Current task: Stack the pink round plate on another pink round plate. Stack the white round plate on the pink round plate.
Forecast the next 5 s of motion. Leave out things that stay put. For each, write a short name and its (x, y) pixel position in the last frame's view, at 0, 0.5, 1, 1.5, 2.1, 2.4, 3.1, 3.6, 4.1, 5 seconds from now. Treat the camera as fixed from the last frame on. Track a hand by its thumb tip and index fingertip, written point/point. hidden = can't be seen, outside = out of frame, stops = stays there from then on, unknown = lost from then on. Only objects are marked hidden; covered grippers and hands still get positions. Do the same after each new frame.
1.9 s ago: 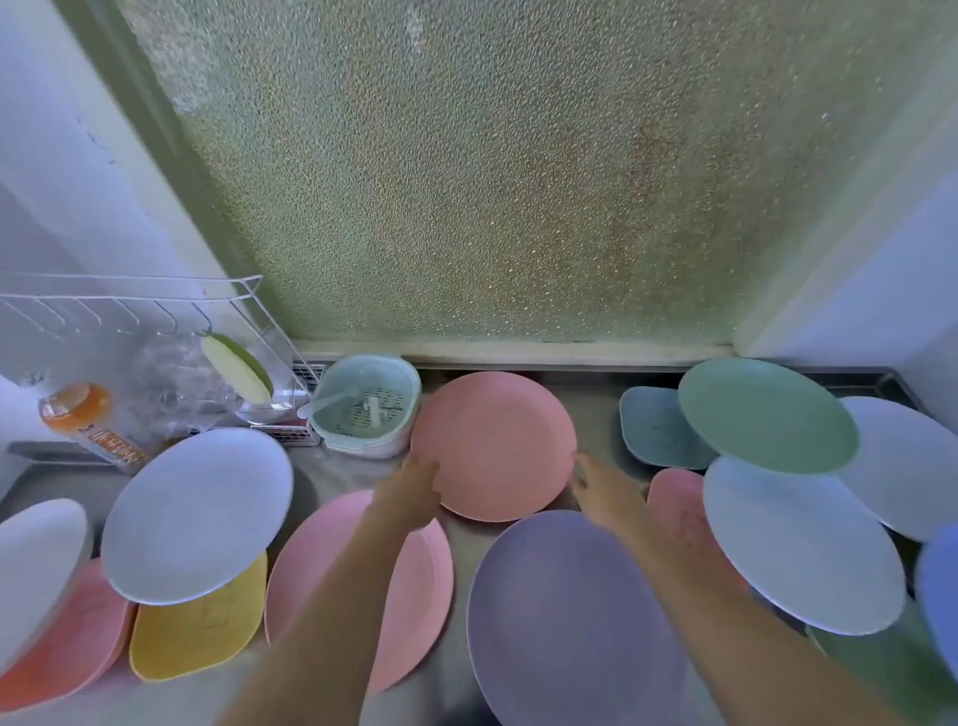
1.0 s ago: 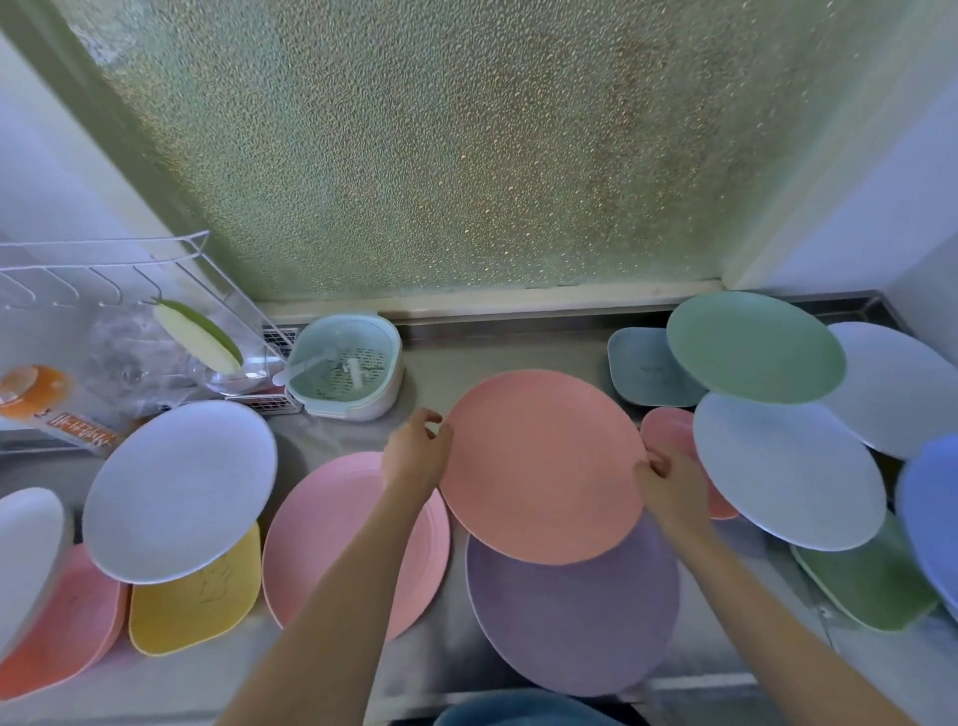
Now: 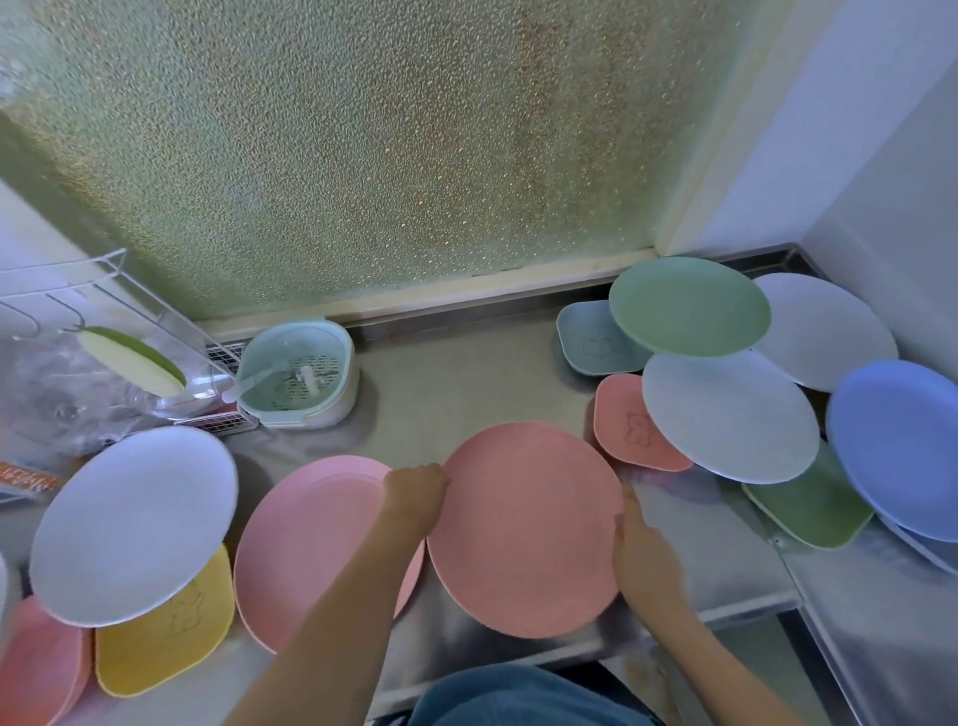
large salmon-pink round plate: (525, 528) (507, 515) stops
pink round plate: (328, 554) (328, 554) (325, 555) (319, 550) (436, 487) (520, 500) (511, 503) (438, 518) (419, 528) (419, 528)
left hand: (429, 476)/(428, 473) (296, 514)/(269, 485) (251, 600)/(254, 578) (232, 603)/(243, 572) (343, 501)/(347, 528) (429, 482)/(424, 500) (418, 490)/(413, 496) (340, 514)/(340, 520) (192, 564)/(190, 585) outside/(24, 691)
right hand: (617, 514)/(625, 480) (566, 491)/(563, 454) (397, 504)/(356, 466) (392, 471)/(355, 431) (514, 426)/(491, 397) (595, 455)/(585, 439) (591, 460)/(581, 425) (514, 470)/(512, 428) (351, 497)/(341, 470) outside/(29, 570)

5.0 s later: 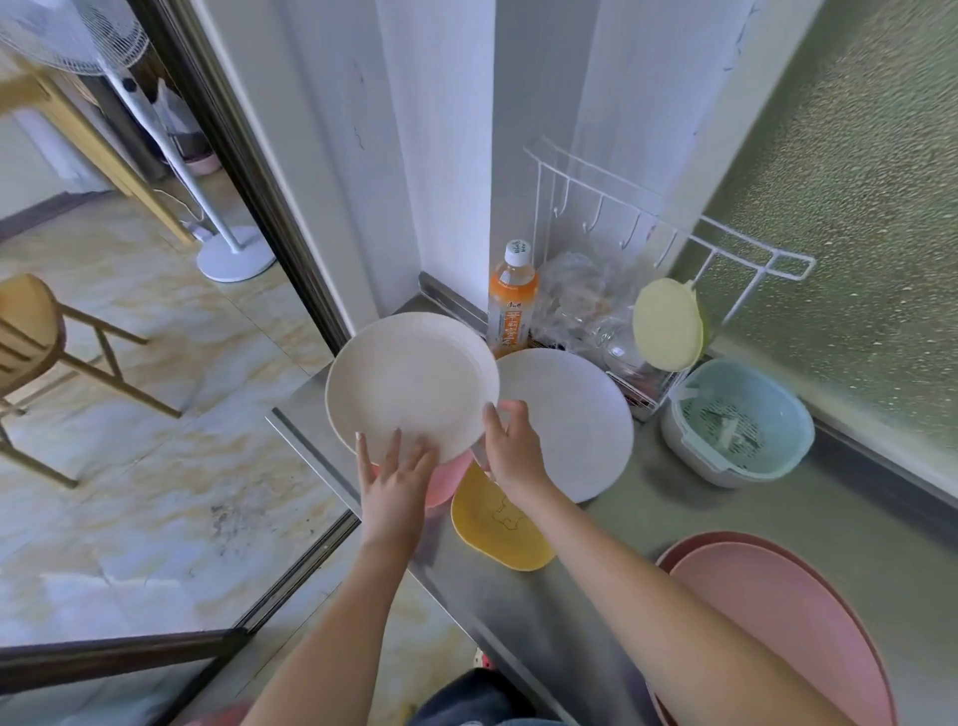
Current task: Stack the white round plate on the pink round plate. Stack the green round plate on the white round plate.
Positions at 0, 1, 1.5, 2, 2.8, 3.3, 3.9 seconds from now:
cream-white round plate: (412, 388) (801, 633) (754, 669) (770, 676) outside stops
left hand: (401, 495)/(423, 466) (710, 591)/(704, 547) (669, 647)/(671, 571) (685, 608)/(675, 546) (835, 655)/(811, 621) outside outside
right hand: (488, 402)/(492, 404) outside/(922, 682) outside/(924, 685) outside/(941, 716) outside outside outside

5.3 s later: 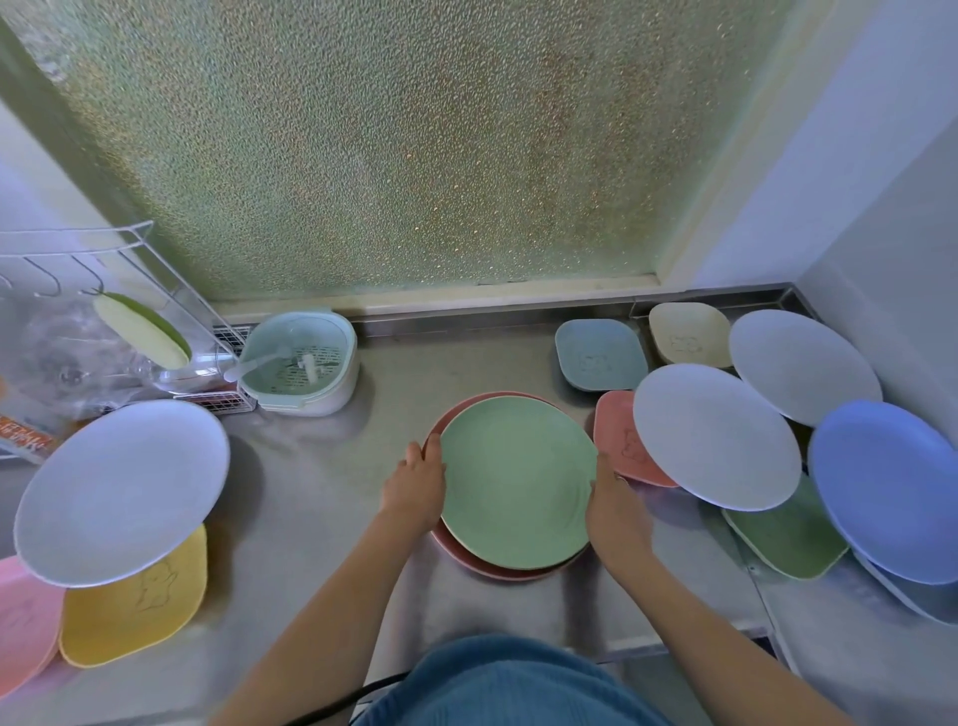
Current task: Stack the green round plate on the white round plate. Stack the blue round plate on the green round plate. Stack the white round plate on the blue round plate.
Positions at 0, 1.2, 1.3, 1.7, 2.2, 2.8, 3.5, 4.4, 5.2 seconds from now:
blue round plate: (892, 489) (906, 486) (906, 480) (711, 397) (519, 469) (519, 478) (474, 483) (384, 516) (384, 516)
left hand: (442, 462)/(432, 433) (712, 437)/(716, 426) (727, 428)/(724, 418) (629, 346)/(616, 364) (428, 431)/(425, 447) (433, 453)/(427, 441) (382, 484)/(375, 477) (166, 514)/(210, 540) (143, 547)/(144, 547)
right hand: (596, 463)/(590, 462) (838, 535)/(822, 507) (835, 529)/(827, 505) (717, 480)/(688, 460) (562, 554)/(525, 544) (592, 485)/(607, 444) (540, 464)/(539, 422) (394, 495)/(365, 452) (274, 474)/(258, 451)

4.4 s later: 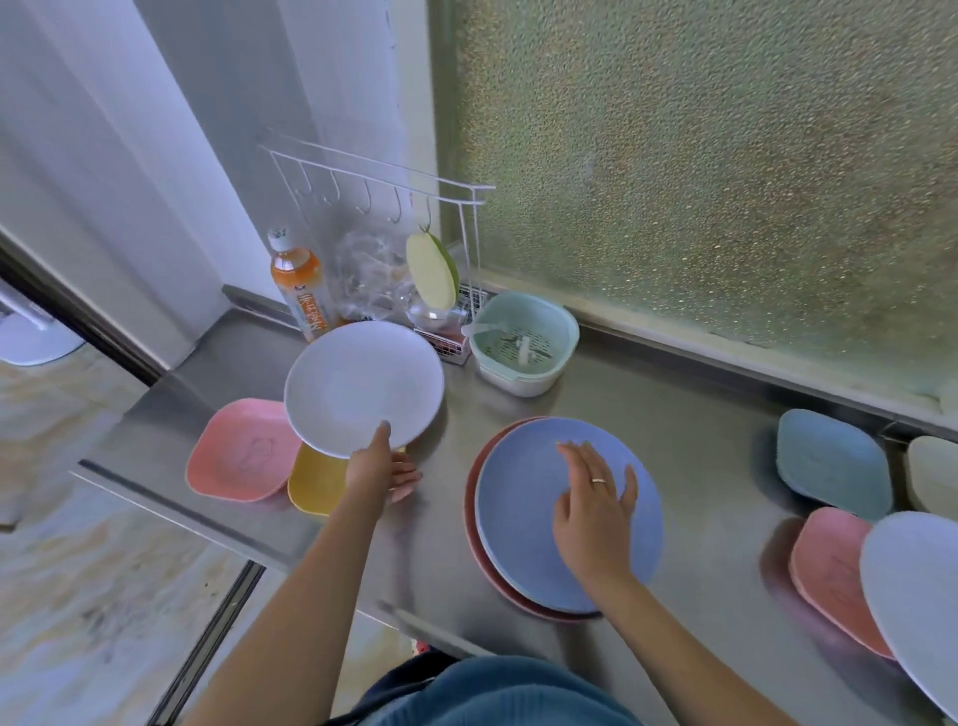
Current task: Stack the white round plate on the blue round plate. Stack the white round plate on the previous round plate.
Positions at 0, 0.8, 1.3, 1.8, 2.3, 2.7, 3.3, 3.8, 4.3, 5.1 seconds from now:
white round plate: (364, 389) (360, 382) (519, 439) (577, 513) (580, 520) (627, 515) (728, 530) (728, 530) (728, 530) hidden
white round plate: (921, 602) (921, 602) (921, 602) (921, 602) (921, 602) (921, 602) outside outside (722, 480) (693, 518)
left hand: (389, 424)/(408, 460) (364, 441)/(363, 441) (466, 476)/(460, 461) (496, 502)/(477, 485) (487, 480)/(470, 461) (537, 469)/(532, 445) (617, 476)/(608, 454) (617, 477)/(606, 457) (655, 435)/(645, 448) (629, 477)/(601, 469)
right hand: (575, 502)/(564, 450) (486, 433)/(478, 407) (592, 445)/(602, 433) (641, 515)/(664, 490) (647, 529)/(672, 511) (692, 542)/(699, 531) (892, 693)/(938, 637) (953, 672)/(955, 624) (747, 577)/(737, 540) (777, 568)/(820, 536)

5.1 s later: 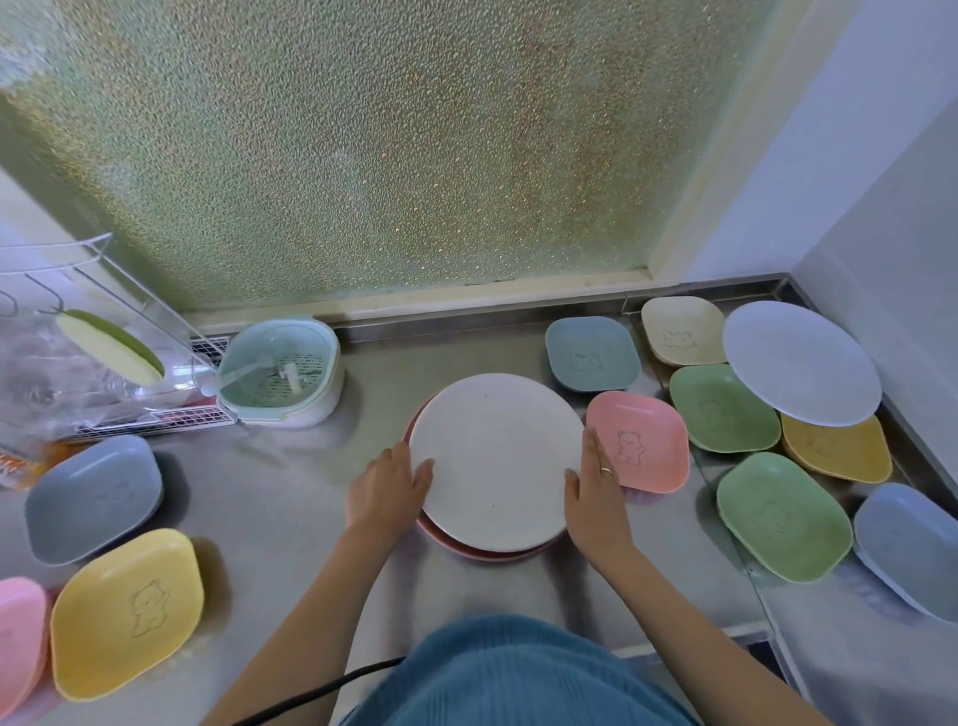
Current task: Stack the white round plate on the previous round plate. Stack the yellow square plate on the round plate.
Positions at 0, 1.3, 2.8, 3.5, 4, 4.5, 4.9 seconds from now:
white round plate: (801, 362) (796, 348) (498, 463) (479, 466) (366, 510) (304, 532) (304, 532)
yellow square plate: (127, 612) (127, 612) (127, 612) (127, 612) (127, 612) (127, 612) (158, 589)
left hand: (424, 456)/(402, 461) (590, 373)/(588, 371) (410, 452)/(405, 444) (384, 466)/(382, 469) (262, 531)/(261, 524) (108, 613)/(90, 604) (51, 675)/(55, 641)
right hand: (568, 469)/(589, 424) (769, 413)/(763, 398) (571, 452)/(583, 448) (547, 449)/(560, 458) (439, 476)/(459, 481) (394, 493)/(419, 490) (397, 494)/(417, 501)

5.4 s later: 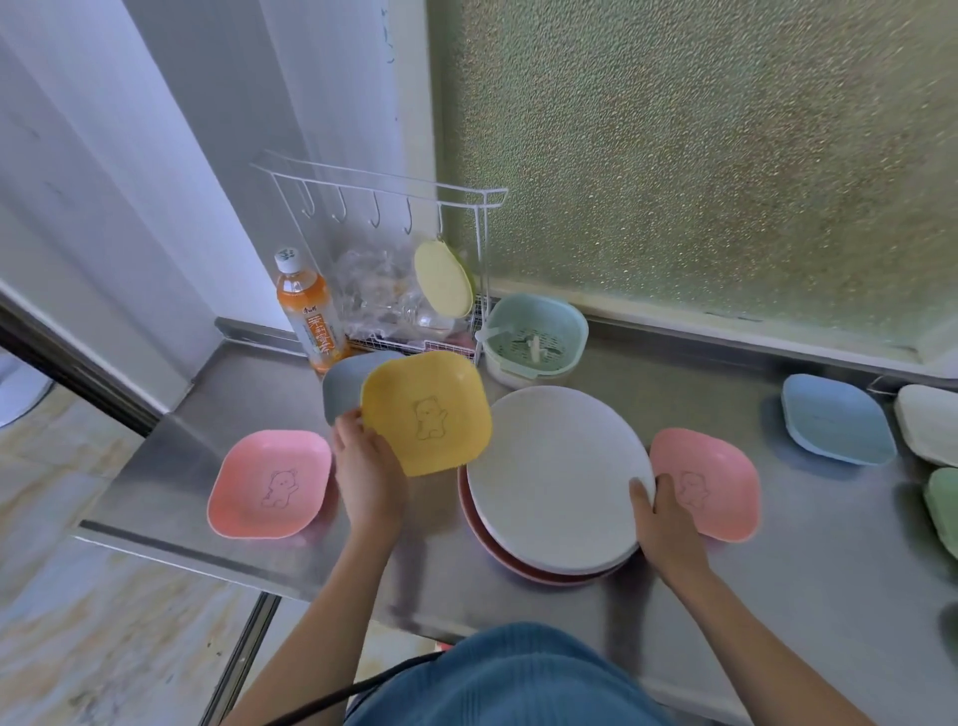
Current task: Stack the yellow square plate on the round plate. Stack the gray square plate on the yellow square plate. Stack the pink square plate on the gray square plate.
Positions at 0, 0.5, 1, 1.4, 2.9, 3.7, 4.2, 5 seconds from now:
yellow square plate: (427, 412) (567, 469) (565, 469) (574, 482) (574, 482) hidden hidden hidden
gray square plate: (356, 386) (356, 386) (356, 386) (356, 386) (561, 423) (561, 477) stops
pink square plate: (269, 484) (269, 484) (269, 484) (269, 484) (269, 484) (269, 484) (269, 484) (343, 420)
left hand: (362, 438)/(363, 418) (505, 464)/(504, 428) (480, 440)/(490, 398) (455, 425)/(458, 415) (588, 467)/(568, 487) (508, 447)/(518, 415) (379, 475)/(368, 451) (367, 482)/(376, 432)
right hand: (634, 479)/(642, 493) (639, 479)/(643, 484) (631, 453)/(623, 415) (636, 453)/(627, 415) (622, 415)/(617, 425) (621, 467)/(623, 414) (620, 469)/(621, 420) (601, 456)/(613, 418)

